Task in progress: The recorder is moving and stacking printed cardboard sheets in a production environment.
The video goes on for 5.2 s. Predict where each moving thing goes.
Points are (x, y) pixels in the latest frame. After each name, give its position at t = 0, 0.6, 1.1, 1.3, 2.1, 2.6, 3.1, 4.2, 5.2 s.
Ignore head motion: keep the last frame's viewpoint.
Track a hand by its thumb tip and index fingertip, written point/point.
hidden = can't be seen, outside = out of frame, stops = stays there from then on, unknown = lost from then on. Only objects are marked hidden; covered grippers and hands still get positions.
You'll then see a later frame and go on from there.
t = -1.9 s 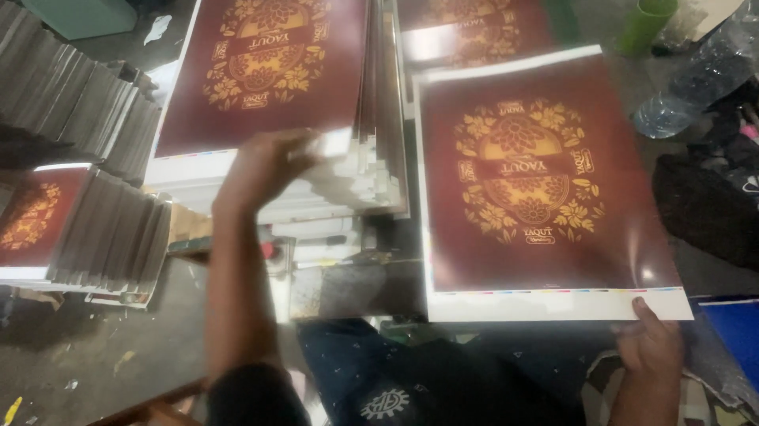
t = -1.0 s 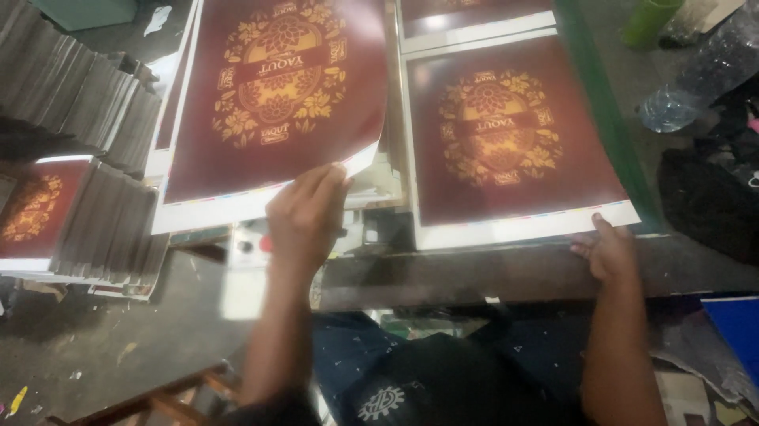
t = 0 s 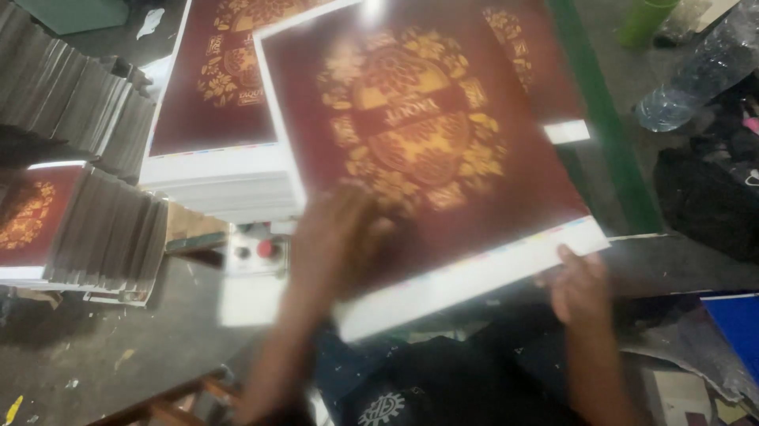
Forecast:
red and gold printed sheet: (413, 130) (528, 154) (514, 171) (501, 152) (507, 63) (507, 63) (507, 63) hidden hidden
red and gold printed sheet: (231, 59) (231, 59) (260, 52) (281, 70) (352, 107) (422, 129) (525, 164) (511, 126) (555, 59)
red and gold printed sheet: hidden hidden hidden hidden (218, 54) (218, 54) (218, 54) (377, 60) (477, 134)
left hand: (389, 223)/(383, 207) (329, 165)/(313, 132) (273, 106)/(271, 120) (332, 154)/(329, 165) (485, 253)/(462, 251) (366, 205)/(361, 193) (324, 169)/(313, 134) (363, 195)/(362, 188) (325, 169)/(311, 143)
right hand: (565, 246)/(556, 249) (642, 293)/(649, 280) (625, 282)/(627, 272) (604, 256)/(611, 242) (496, 266)/(473, 258) (561, 241)/(556, 238) (635, 287)/(642, 273) (601, 239)/(617, 235) (607, 262)/(608, 244)

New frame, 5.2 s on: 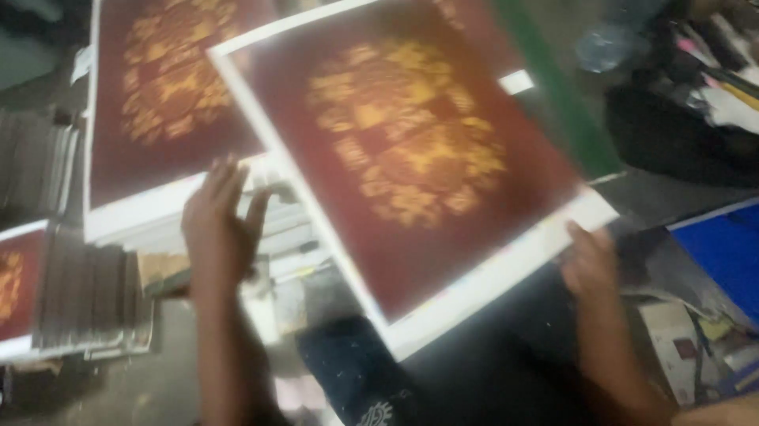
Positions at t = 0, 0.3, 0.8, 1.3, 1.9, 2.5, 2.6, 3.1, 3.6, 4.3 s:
red and gold printed sheet: (406, 133) (451, 143) (458, 157) (438, 120) (315, 41) (315, 41) (315, 41) (315, 41) (315, 41) hidden
red and gold printed sheet: (172, 71) (172, 71) (152, 91) (175, 112) (296, 106) (432, 126) (451, 129) (467, 153) (451, 144) (391, 27)
red and gold printed sheet: hidden hidden hidden hidden (22, 145) (22, 145) (22, 145) (100, 112) (94, 137) (118, 154)
left hand: (267, 196)/(245, 173) (264, 185)/(244, 155) (171, 138)/(175, 146) (273, 201)/(268, 203) (447, 264)/(438, 239) (263, 176)/(229, 140) (263, 177)/(228, 141) (208, 151)/(207, 148) (273, 188)/(268, 199) (363, 226)/(352, 224)
right hand: (572, 223)/(571, 204) (602, 236)/(605, 219) (602, 239)/(604, 229) (564, 189)/(566, 186) (473, 223)/(451, 221) (578, 228)/(581, 207) (591, 233)/(597, 213) (599, 243)/(602, 227) (576, 227)/(576, 225) (490, 223)/(485, 206)

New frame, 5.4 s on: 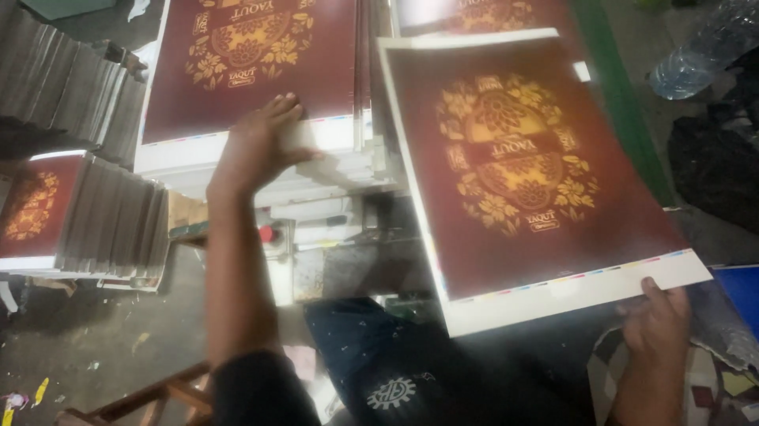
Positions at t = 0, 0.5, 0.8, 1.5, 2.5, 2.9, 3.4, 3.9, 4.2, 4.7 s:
red and gold printed sheet: (516, 160) (525, 161) (512, 140) (473, 12) (473, 12) (473, 12) (473, 12) hidden hidden hidden
red and gold printed sheet: (251, 30) (252, 34) (248, 41) (249, 50) (481, 131) (511, 147) (500, 140) (525, 90) stops
red and gold printed sheet: hidden hidden hidden hidden (247, 32) (247, 32) (247, 32) (239, 33) (321, 67) (397, 97)
left hand: (318, 159)/(303, 112) (294, 134)/(296, 119) (270, 100)/(270, 113) (322, 138)/(319, 134) (344, 154)/(301, 107) (343, 156)/(315, 123) (322, 148)/(305, 140) (259, 100)/(258, 112) (433, 183)/(426, 178) (432, 224)/(422, 201)
right hand: (645, 279)/(650, 260) (641, 277)/(648, 265) (609, 253)/(613, 247) (558, 241)/(555, 225) (631, 261)/(639, 237) (662, 277)/(672, 257) (625, 242)/(629, 233) (596, 231)/(615, 222) (508, 232)/(503, 208) (559, 226)/(554, 209)

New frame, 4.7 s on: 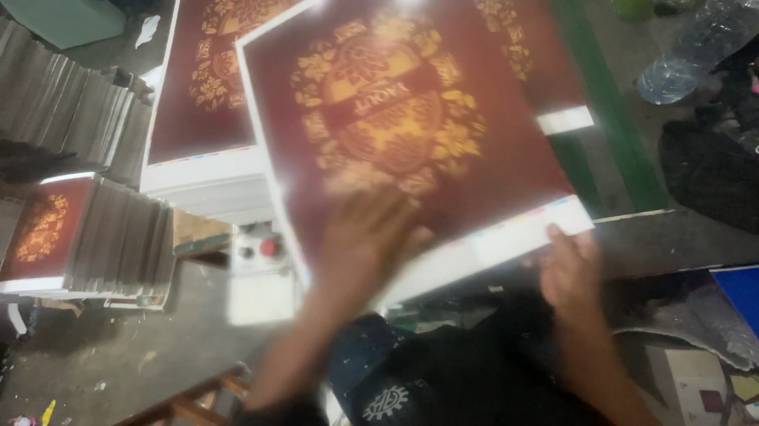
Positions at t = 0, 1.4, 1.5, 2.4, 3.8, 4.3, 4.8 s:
red and gold printed sheet: (389, 109) (499, 135) (494, 124) (519, 56) (519, 56) hidden hidden
red and gold printed sheet: (213, 71) (252, 53) (252, 52) (369, 78) (475, 129) (495, 29) (495, 29)
red and gold printed sheet: hidden hidden hidden (211, 62) (247, 57) (237, 66) (325, 72)
left hand: (424, 228)/(414, 206) (281, 115)/(286, 131) (290, 116)/(288, 129) (496, 260)/(493, 228) (309, 161)/(307, 173) (238, 147)/(247, 156) (479, 223)/(472, 210)
right hand: (550, 228)/(545, 211) (619, 225)/(629, 214) (614, 212)/(621, 201) (502, 226)/(475, 208) (613, 234)/(625, 224) (593, 224)/(614, 213) (500, 227)/(480, 222)

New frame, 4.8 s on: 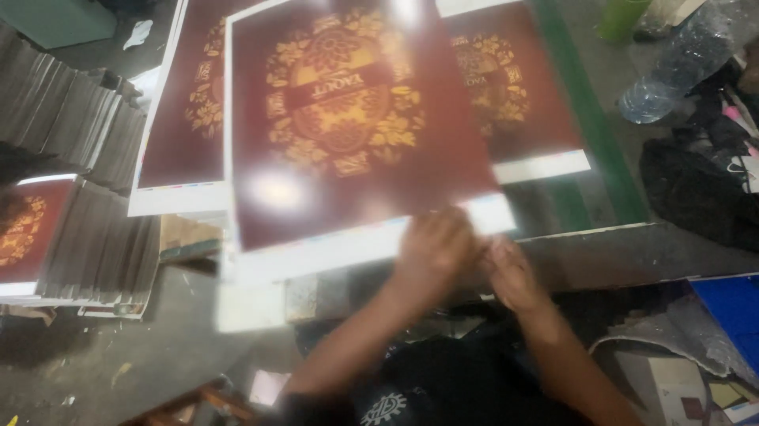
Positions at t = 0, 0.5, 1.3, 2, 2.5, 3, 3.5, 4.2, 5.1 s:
red and gold printed sheet: (344, 101) (432, 132) (495, 175) (490, 118) (490, 118) (490, 118) (490, 118) (490, 118) hidden
red and gold printed sheet: (196, 101) (196, 101) (259, 82) (234, 82) (340, 116) (456, 148) (521, 169) (487, 159) (550, 138)
red and gold printed sheet: hidden hidden hidden (302, 129) (302, 129) (261, 118) (269, 90) (259, 99) (394, 102)
left hand: (476, 241)/(469, 229) (387, 218)/(380, 199) (326, 192)/(318, 190) (233, 175)/(240, 179) (484, 276)/(479, 243) (362, 246)/(339, 210) (262, 187)/(268, 181) (282, 199)/(284, 195) (469, 273)/(464, 243)
right hand: (494, 244)/(474, 239) (582, 249)/(579, 238) (627, 288)/(626, 284) (586, 253)/(596, 240) (491, 245)/(462, 231) (617, 268)/(624, 246) (653, 304)/(661, 286) (614, 255)/(628, 240) (502, 242)/(496, 245)

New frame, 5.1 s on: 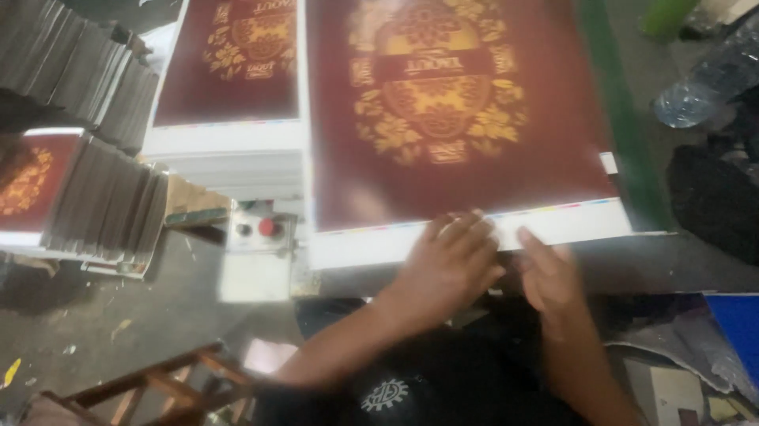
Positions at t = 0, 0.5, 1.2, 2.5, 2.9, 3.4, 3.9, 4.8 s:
red and gold printed sheet: (436, 77) (538, 127) (534, 179) (563, 70) (563, 70) (563, 70) (563, 70) hidden
red and gold printed sheet: (243, 35) (243, 35) (275, 38) (400, 83) (440, 108) (519, 156) (526, 174) (514, 97)
red and gold printed sheet: hidden hidden hidden (240, 36) (240, 36) (240, 36) (240, 36) (326, 63)
left hand: (492, 266)/(490, 234) (350, 167)/(319, 109) (310, 121)/(308, 114) (511, 275)/(502, 262) (401, 197)/(392, 182) (364, 161)/(326, 112) (333, 142)/(320, 133) (410, 200)/(401, 200)
right hand: (523, 236)/(515, 240) (607, 280)/(614, 265) (604, 300)/(601, 293) (527, 242)/(512, 240) (576, 252)/(580, 230) (625, 295)/(632, 275) (630, 299)/(632, 285) (549, 240)/(548, 222)

